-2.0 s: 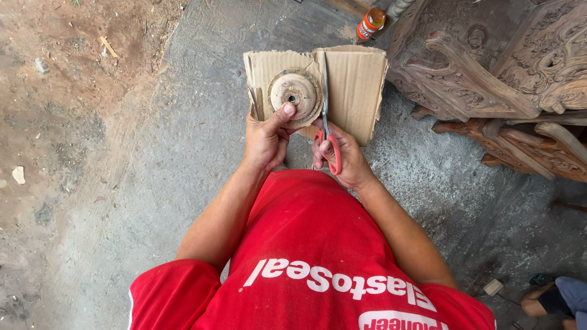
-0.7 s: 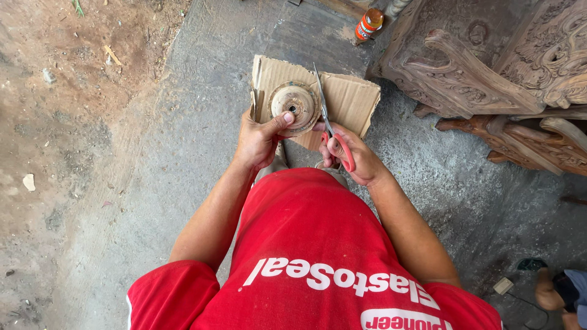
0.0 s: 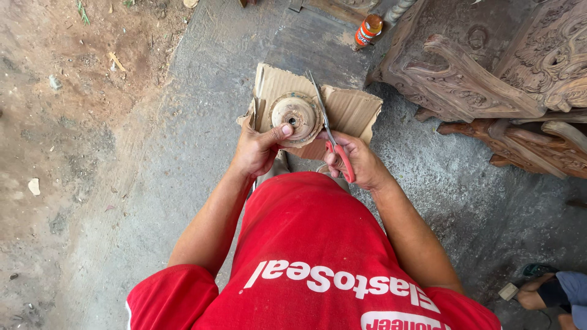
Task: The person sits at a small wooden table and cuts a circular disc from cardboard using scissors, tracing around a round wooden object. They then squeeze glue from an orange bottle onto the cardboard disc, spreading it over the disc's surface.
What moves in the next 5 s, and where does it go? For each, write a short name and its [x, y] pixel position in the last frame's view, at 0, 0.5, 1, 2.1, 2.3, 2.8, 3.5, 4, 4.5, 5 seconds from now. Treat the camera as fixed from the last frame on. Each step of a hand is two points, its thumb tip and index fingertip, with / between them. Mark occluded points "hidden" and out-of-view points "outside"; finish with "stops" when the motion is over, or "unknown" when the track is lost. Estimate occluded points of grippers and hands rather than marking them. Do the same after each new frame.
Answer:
red-handled scissors: [330, 135] [330, 136] [333, 139] [337, 149] [336, 140] [330, 132] [330, 136] [329, 143] [334, 146] [335, 149]
round wooden disc with hub: [295, 118] [297, 126] [301, 135] [301, 149] [303, 137] [295, 115] [296, 118] [296, 124] [301, 134] [303, 142]
brown cardboard sheet: [326, 105] [322, 111] [303, 109] [296, 118] [294, 106] [291, 82] [296, 83] [300, 89] [305, 86] [304, 87]
left hand: [289, 128]/[283, 101] [291, 135]/[288, 109] [295, 144]/[294, 117] [295, 157]/[302, 132] [296, 142]/[298, 112] [299, 115]/[290, 94] [300, 118]/[291, 96] [298, 124]/[292, 98] [302, 136]/[300, 109] [306, 145]/[307, 118]
right hand: [329, 166]/[318, 138] [335, 153]/[323, 142] [338, 148]/[330, 155] [341, 163]/[328, 153] [339, 162]/[326, 149] [334, 155]/[319, 140] [335, 153]/[319, 146] [328, 170]/[318, 147] [345, 152]/[325, 150] [340, 159]/[332, 165]

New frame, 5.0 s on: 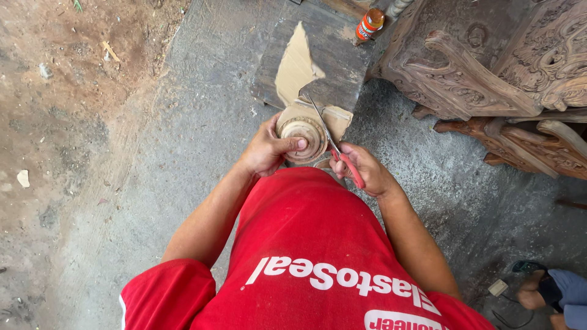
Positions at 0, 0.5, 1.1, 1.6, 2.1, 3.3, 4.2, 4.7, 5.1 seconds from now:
red-handled scissors: [334, 145] [335, 143] [333, 145] [335, 147] [332, 150] [338, 136] [338, 148] [338, 149] [347, 155]
round wooden disc with hub: [302, 139] [299, 132] [303, 140] [301, 143] [300, 147] [310, 129] [306, 137] [307, 140] [318, 144]
brown cardboard sheet: [301, 82] [307, 81] [313, 85] [313, 82] [309, 83] [332, 81] [315, 93] [321, 98] [324, 99]
left hand: [304, 142]/[305, 114] [306, 132]/[302, 108] [306, 140]/[308, 117] [305, 145]/[311, 120] [303, 151]/[313, 128] [314, 130]/[311, 111] [311, 141]/[310, 120] [311, 142]/[314, 124] [321, 148]/[328, 130]
right hand: [339, 155]/[332, 161] [341, 161]/[326, 152] [337, 158]/[328, 156] [338, 164]/[325, 148] [337, 167]/[325, 153] [344, 155]/[334, 155] [340, 159]/[326, 148] [336, 166]/[325, 157] [344, 168]/[336, 161]

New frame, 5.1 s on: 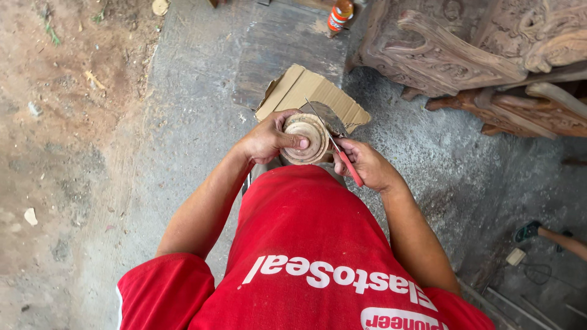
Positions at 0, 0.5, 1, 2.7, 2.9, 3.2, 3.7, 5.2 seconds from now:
red-handled scissors: [337, 147] [439, 127] outside outside outside [558, 57] [349, 153] [290, 91]
round wooden disc with hub: [304, 139] [386, 113] [536, 43] hidden [464, 81] [427, 118] [332, 163] [268, 101]
brown cardboard sheet: [312, 93] [342, 88] [451, 61] [431, 14] stops
left hand: [307, 143]/[313, 124] [387, 126]/[401, 105] [537, 58]/[556, 40] outside [481, 82]/[472, 72] [436, 113]/[432, 106] [342, 157]/[345, 159] [271, 104]/[261, 92]
right hand: [334, 161]/[326, 154] [398, 156]/[402, 119] [525, 93]/[523, 70] outside/[555, 66] outside/[559, 69] [539, 57]/[476, 90] [373, 134]/[340, 161] [304, 103]/[301, 91]

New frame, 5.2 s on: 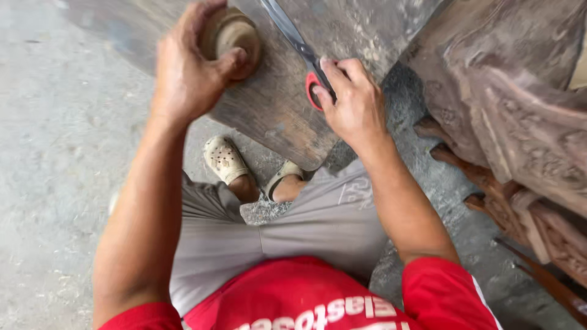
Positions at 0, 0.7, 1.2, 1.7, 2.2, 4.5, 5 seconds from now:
round wooden disc with hub: [231, 43] [230, 24] [228, 20] [251, 26] [316, 20] [337, 1] outside
round cardboard disc: hidden hidden [236, 1] [264, 8] [220, 17] stops
left hand: [239, 57]/[220, 5] [246, 49]/outside [245, 61]/outside [265, 66]/outside [305, 30]/outside outside outside

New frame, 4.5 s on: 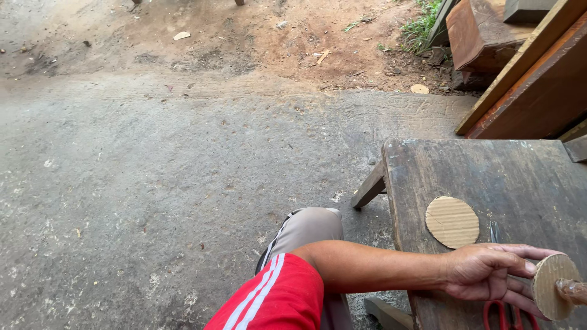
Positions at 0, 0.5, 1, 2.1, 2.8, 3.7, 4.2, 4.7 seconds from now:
round wooden disc with hub: [555, 286] [545, 281] [548, 284] [551, 287] [549, 287] [546, 285] [545, 286] [548, 270]
left hand: [538, 264]/[567, 256] [527, 266]/[556, 256] [527, 265]/[558, 259] [532, 258]/[558, 263] [532, 257]/[562, 263] [531, 254]/[560, 260] [531, 256]/[557, 261] [569, 244]/[582, 249]

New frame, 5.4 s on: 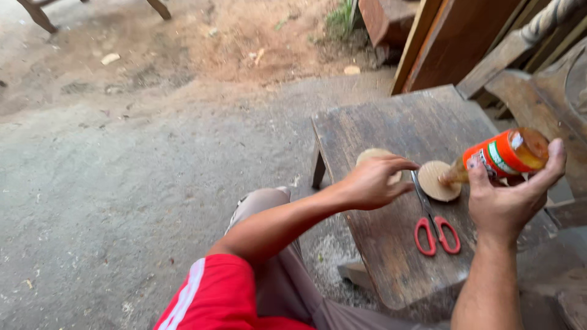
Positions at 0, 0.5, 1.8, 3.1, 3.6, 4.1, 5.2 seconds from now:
orange glue bottle: [498, 158] [499, 160] [492, 157] hidden [490, 177] [500, 164] [505, 169]
left hand: [416, 188]/[418, 168] [230, 305]/[230, 279] [258, 277]/[258, 276] outside [289, 318]/[293, 319] [271, 239]/[261, 214] [351, 219]/[358, 192]
right hand: [472, 162]/[559, 143] [474, 166]/[553, 153] [467, 163]/[544, 147] unknown

